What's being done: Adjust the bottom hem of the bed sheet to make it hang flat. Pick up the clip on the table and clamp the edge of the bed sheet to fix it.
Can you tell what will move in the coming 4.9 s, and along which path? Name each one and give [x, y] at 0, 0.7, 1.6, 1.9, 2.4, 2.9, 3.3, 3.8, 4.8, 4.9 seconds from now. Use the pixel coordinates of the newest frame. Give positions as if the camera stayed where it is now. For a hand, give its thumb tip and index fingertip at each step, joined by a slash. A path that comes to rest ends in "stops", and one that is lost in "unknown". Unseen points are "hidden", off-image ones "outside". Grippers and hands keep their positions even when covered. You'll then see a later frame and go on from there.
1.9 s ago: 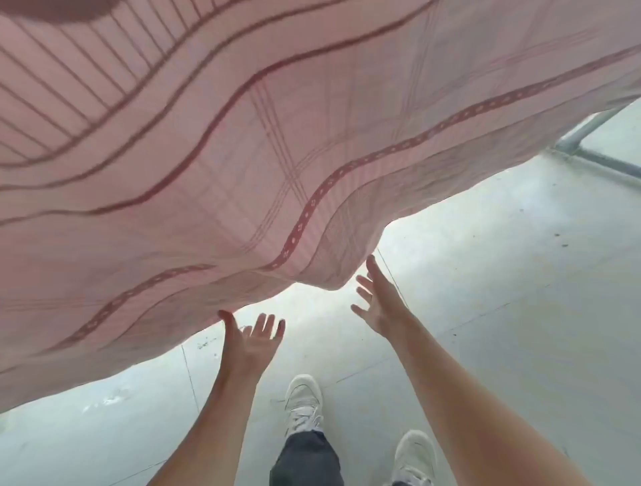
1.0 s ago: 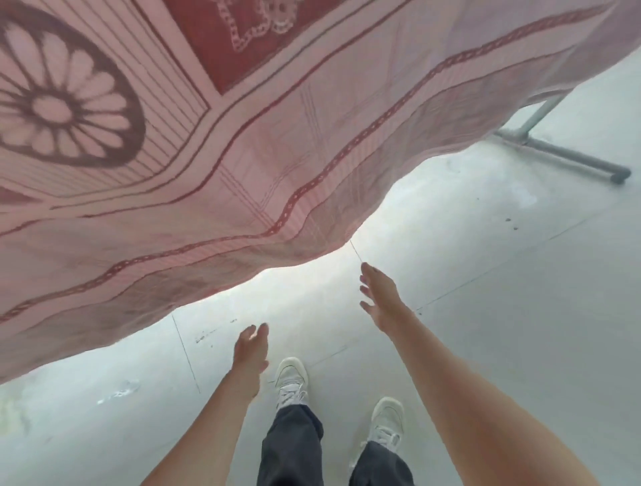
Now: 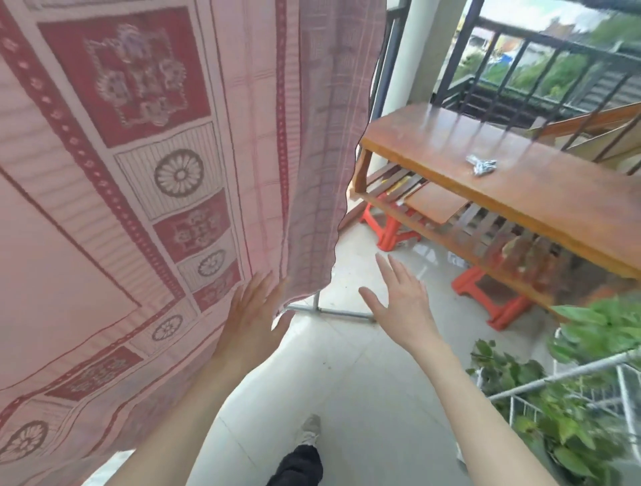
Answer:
pink patterned bed sheet: [160, 210] [160, 210] [160, 210] [160, 210] [160, 210] [160, 210] [160, 210] [165, 151] [124, 154] [133, 162]
white plastic clip: hidden [478, 170] [478, 170] [476, 169] [467, 170] [444, 150] [386, 151] [355, 95] [351, 118] [350, 123]
left hand: [289, 309]/[286, 278] [440, 203]/[434, 199] [474, 168]/[469, 165] [484, 169]/[472, 171] [461, 166]/[460, 167] [450, 149]/[440, 146] [367, 160]/[361, 158] [353, 101]/[347, 101] [344, 103]/[351, 105] [345, 102]/[355, 104]
right hand: [364, 285]/[379, 250] [469, 202]/[482, 192] [499, 159]/[497, 159] [492, 172]/[489, 176] [477, 156]/[471, 164] [448, 151]/[447, 150] [381, 143]/[378, 145] [345, 93]/[342, 86] [347, 107]/[327, 104] [347, 109]/[326, 107]

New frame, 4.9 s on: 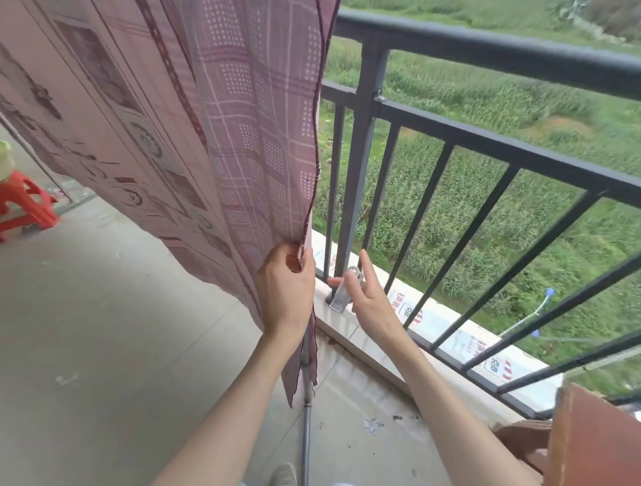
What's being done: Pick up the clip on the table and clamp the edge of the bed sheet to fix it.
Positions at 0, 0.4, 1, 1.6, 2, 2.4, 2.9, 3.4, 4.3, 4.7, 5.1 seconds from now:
pink patterned bed sheet: [180, 130] [189, 136] [188, 135] [199, 143] [202, 145] [205, 138] [221, 138] [244, 147] [262, 150] [260, 147] [262, 142]
white plastic clip: [346, 290] [348, 289] [346, 246] [364, 252] [366, 260] [375, 259] [400, 275] [419, 285] [424, 258] [422, 260] [418, 259]
left hand: [307, 246]/[306, 261] [317, 248]/[315, 267] [311, 258]/[311, 258] [322, 262]/[323, 252] [325, 269]/[327, 261] [340, 263]/[333, 258] [344, 252]/[344, 254] [371, 259]/[371, 261] [386, 262]/[387, 259] [385, 265]/[390, 267] [392, 268]/[397, 270]
right hand: [346, 269]/[358, 247] [339, 283]/[339, 276] [322, 239]/[340, 258] [343, 255]/[338, 256] [351, 268]/[334, 261] [359, 267]/[338, 255] [407, 235]/[393, 255] [433, 251]/[410, 273] [425, 263]/[423, 263] [428, 265]/[427, 282] [423, 265]/[423, 276]

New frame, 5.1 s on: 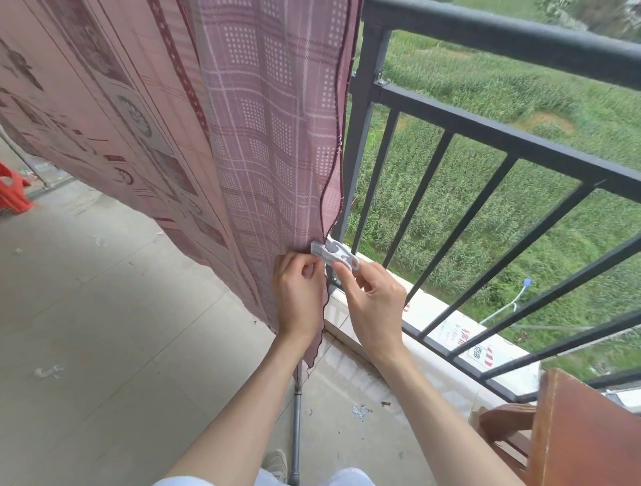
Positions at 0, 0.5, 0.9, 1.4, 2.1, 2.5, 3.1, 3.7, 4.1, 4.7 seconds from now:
pink patterned bed sheet: [200, 125] [202, 120] [209, 129] [296, 337] [296, 337] [296, 337] [296, 337] [296, 337] [249, 314] [264, 290]
white plastic clip: [335, 256] [340, 259] [339, 269] [350, 275] hidden hidden hidden hidden hidden hidden
white plastic clip: hidden hidden hidden hidden outside outside outside [380, 435] [340, 364] [326, 337]
left hand: [316, 265]/[318, 267] [323, 267]/[321, 269] [319, 276]/[318, 274] [350, 338]/[347, 316] outside outside outside [315, 380]/[306, 375] [310, 349]/[304, 355] [305, 355]/[306, 353]
right hand: [338, 262]/[340, 274] [351, 263]/[352, 290] [337, 277]/[340, 274] [355, 330]/[388, 292] outside outside outside [361, 428]/[361, 423] [331, 365]/[325, 346] [309, 336]/[307, 340]

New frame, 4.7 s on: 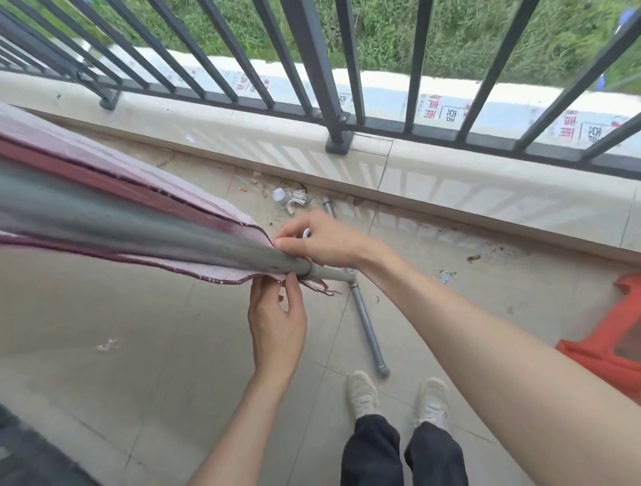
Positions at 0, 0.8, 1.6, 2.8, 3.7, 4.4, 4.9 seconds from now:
pink patterned bed sheet: [110, 190] [149, 226] [150, 230] [139, 227] outside stops
white plastic clip: [306, 233] hidden [349, 297] [325, 304] [339, 283] stops
left hand: [288, 275]/[293, 268] [299, 272]/[298, 277] [297, 278]/[302, 291] [290, 287]/[297, 302] outside/[530, 436] unknown
right hand: [275, 242]/[273, 251] [335, 277]/[300, 279] [357, 292]/[349, 292] [332, 302]/[317, 329] outside unknown

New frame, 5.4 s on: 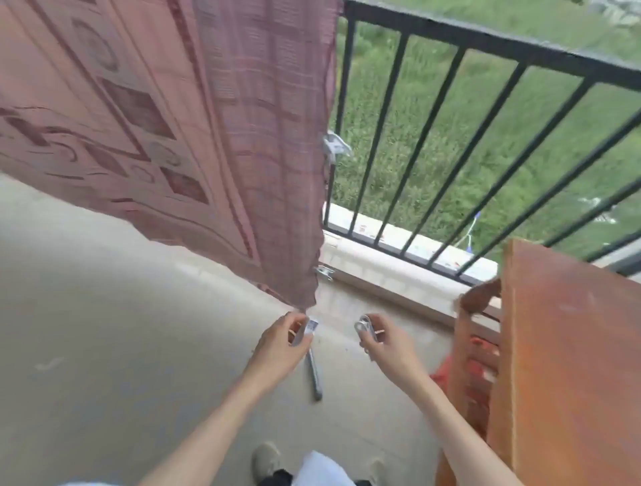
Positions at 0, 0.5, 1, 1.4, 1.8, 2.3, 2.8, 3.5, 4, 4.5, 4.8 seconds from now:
pink patterned bed sheet: [180, 120] [180, 120] [180, 120] [180, 120] [180, 120] [180, 120] outside outside outside outside outside
white plastic clip: [306, 331] outside outside outside outside outside hidden hidden hidden hidden hidden
white plastic clip: [366, 329] outside outside outside outside outside outside outside outside outside outside
left hand: [312, 331]/[311, 323] outside outside outside outside outside outside outside outside outside outside
right hand: [356, 325]/[358, 321] [1, 266]/[20, 262] outside outside outside outside outside outside outside outside outside

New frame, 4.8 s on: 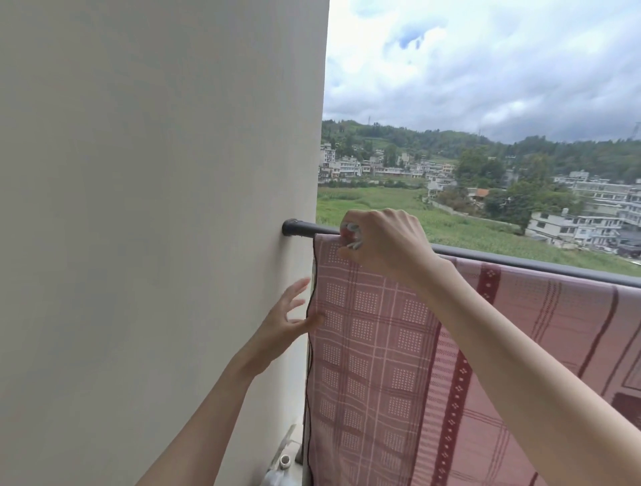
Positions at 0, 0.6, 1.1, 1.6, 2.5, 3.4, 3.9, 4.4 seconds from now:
pink patterned bed sheet: [451, 376] [474, 379] [459, 388] [438, 367] [429, 368] [442, 380] [447, 385] [441, 385]
white plastic clip: hidden hidden hidden hidden [302, 466] [295, 431] [286, 440] [285, 416]
white plastic clip: [353, 236] [336, 346] [333, 400] [322, 407] [319, 439] [305, 477] outside [290, 461]
left hand: [329, 314]/[317, 277] [323, 319]/[329, 314] [313, 371]/[324, 371] [302, 378]/[311, 385] [303, 387]/[308, 385] [304, 390]/[304, 395] [304, 387]/[306, 391] [301, 382]/[300, 390]
right hand: [341, 239]/[340, 226] [323, 344]/[323, 330] [316, 391]/[324, 380] [313, 399]/[315, 398] [296, 426]/[301, 416] [306, 426]/[296, 432] [274, 463]/[269, 484] [278, 426]/[262, 444]

